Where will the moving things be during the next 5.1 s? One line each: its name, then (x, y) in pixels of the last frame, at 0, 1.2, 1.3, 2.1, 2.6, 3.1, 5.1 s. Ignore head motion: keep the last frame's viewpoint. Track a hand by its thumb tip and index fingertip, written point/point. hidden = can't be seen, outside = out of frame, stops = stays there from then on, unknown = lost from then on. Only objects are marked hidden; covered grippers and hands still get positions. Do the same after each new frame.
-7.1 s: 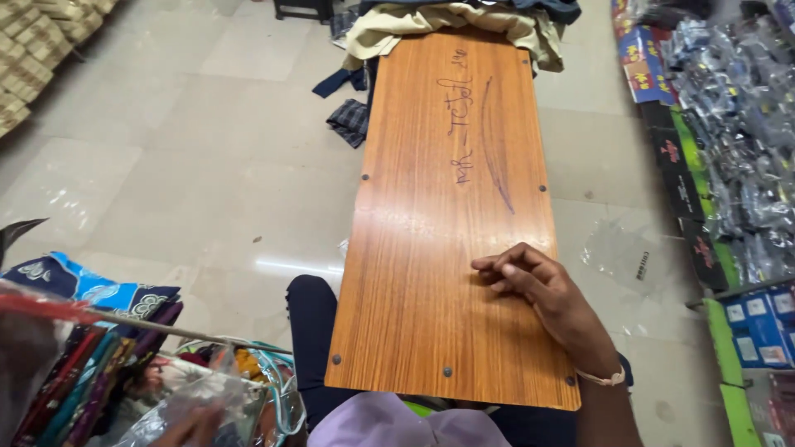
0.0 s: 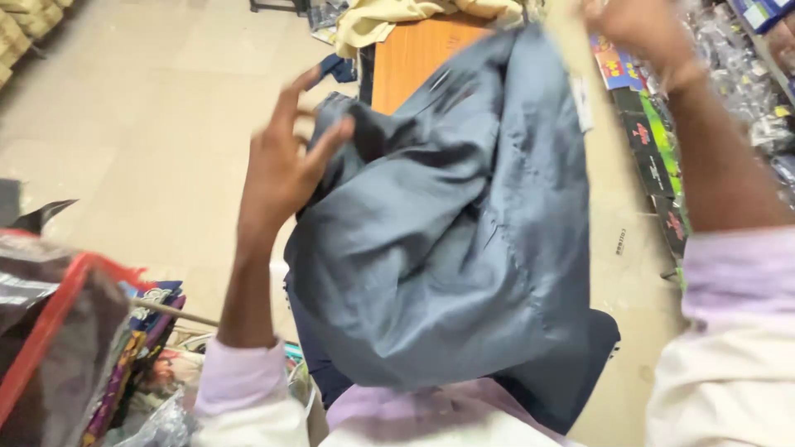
grey-blue button-up shirt: (447, 223) (470, 251) (471, 251) (466, 243) (465, 255) (463, 270) (550, 173)
left hand: (332, 113)/(298, 70) (313, 326)/(331, 261) (402, 380)/(416, 290) (375, 136)/(361, 139) (463, 140)/(431, 70) (471, 110)/(491, 74) (398, 125)/(379, 59)

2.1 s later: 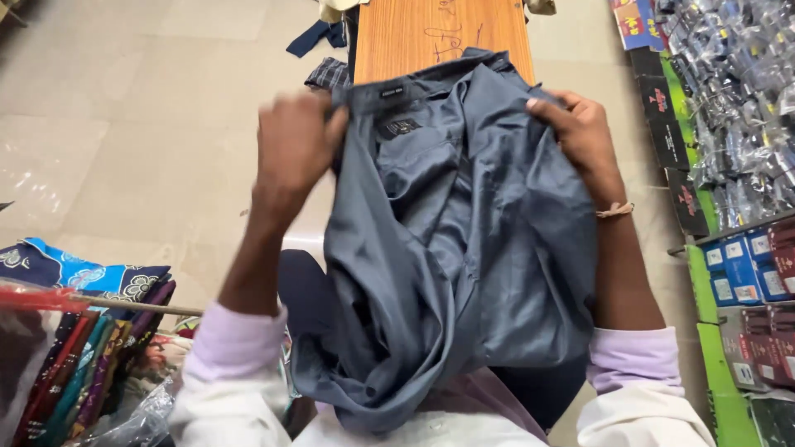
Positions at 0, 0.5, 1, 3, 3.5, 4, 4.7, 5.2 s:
grey-blue button-up shirt: (447, 230) (446, 242) (447, 256) (509, 169) (535, 64) (444, 157) (425, 209) (435, 177)
left hand: (346, 112)/(331, 116) (444, 117)/(405, 36) (454, 82)/(476, 40) (326, 111)/(300, 27) (390, 30)/outside (381, 122)/(392, 117) (378, 37)/(361, 36) (358, 91)/(334, 57)
right hand: (531, 110)/(532, 103) (456, 114)/(474, 83) (469, 124)/(479, 103) unknown

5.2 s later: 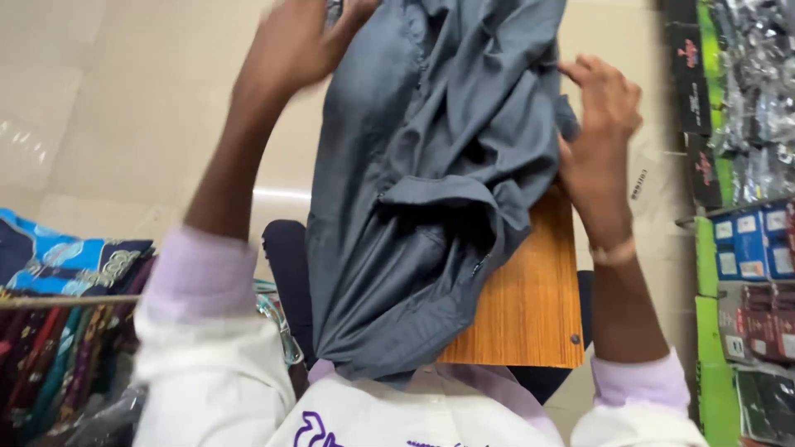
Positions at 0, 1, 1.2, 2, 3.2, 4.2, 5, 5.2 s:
grey-blue button-up shirt: (435, 149) (442, 166) (451, 179) (443, 166) (444, 108) (462, 100) (458, 95) (453, 97)
left hand: (344, 46)/(314, 2) (415, 286)/(393, 219) (430, 302)/(445, 239) (417, 219)/(402, 200) (449, 186)/(451, 174) (441, 183)/(453, 164) (448, 191)/(450, 153) (449, 196)/(456, 151)
right hand: (542, 117)/(561, 73) (536, 307)/(538, 279) (537, 325)/(545, 302) (446, 231)/(456, 217) (463, 190)/(473, 198) (470, 189)/(478, 194) (469, 189)/(468, 182) (470, 184)/(472, 178)

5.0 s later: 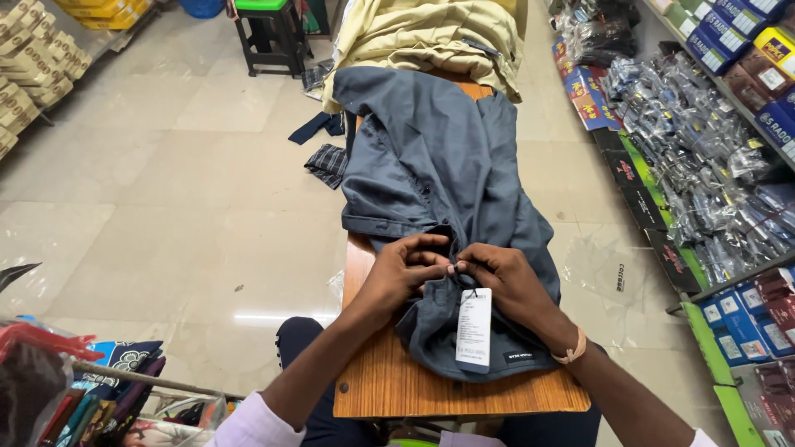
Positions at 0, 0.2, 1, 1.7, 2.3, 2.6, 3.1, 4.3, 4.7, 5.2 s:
grey-blue button-up shirt: (447, 199) (444, 200) (441, 199) (439, 198) (439, 199) (438, 199) (442, 220) (440, 204) stops
left hand: (447, 267)/(445, 240) (447, 270)/(450, 238) (442, 265)/(444, 251) (444, 263)/(445, 253) (443, 271)/(449, 248) (440, 253)/(439, 270) (452, 336)/(436, 308) (428, 249)/(423, 255) stops
right hand: (463, 266)/(462, 262) (464, 263)/(465, 258) (461, 266)/(464, 265) (459, 271)/(457, 259) (466, 259)/(460, 260) (464, 269)/(465, 267) (474, 254)/(479, 254) (436, 250)/(445, 245) (437, 230)/(450, 236) (439, 240)/(445, 237)

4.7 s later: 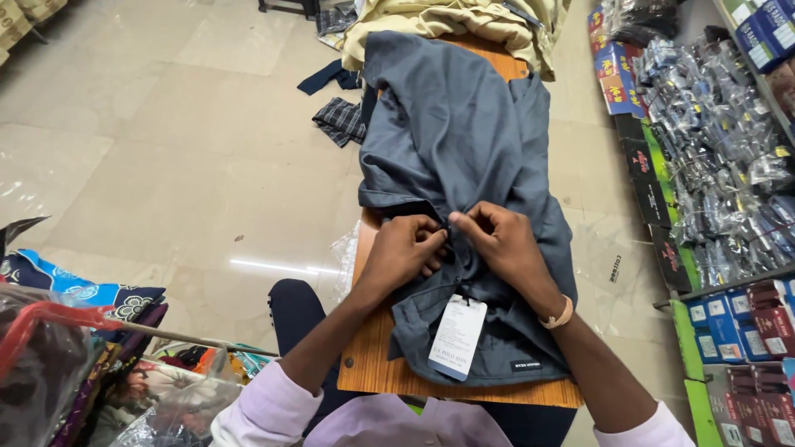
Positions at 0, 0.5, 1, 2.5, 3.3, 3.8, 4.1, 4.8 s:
left hand: (445, 234)/(444, 236) (449, 237)/(443, 239) (447, 231)/(443, 233) (448, 233)/(448, 236) (445, 228)/(444, 237) (443, 228)/(442, 238) (454, 238)/(447, 222) (440, 213)/(431, 238)
right hand: (458, 216)/(469, 223) (458, 227)/(463, 223) (456, 230)/(464, 227) (463, 234)/(462, 224) (460, 225)/(467, 219) (456, 236)/(459, 225) (463, 226)/(464, 220) (459, 240)/(474, 248)

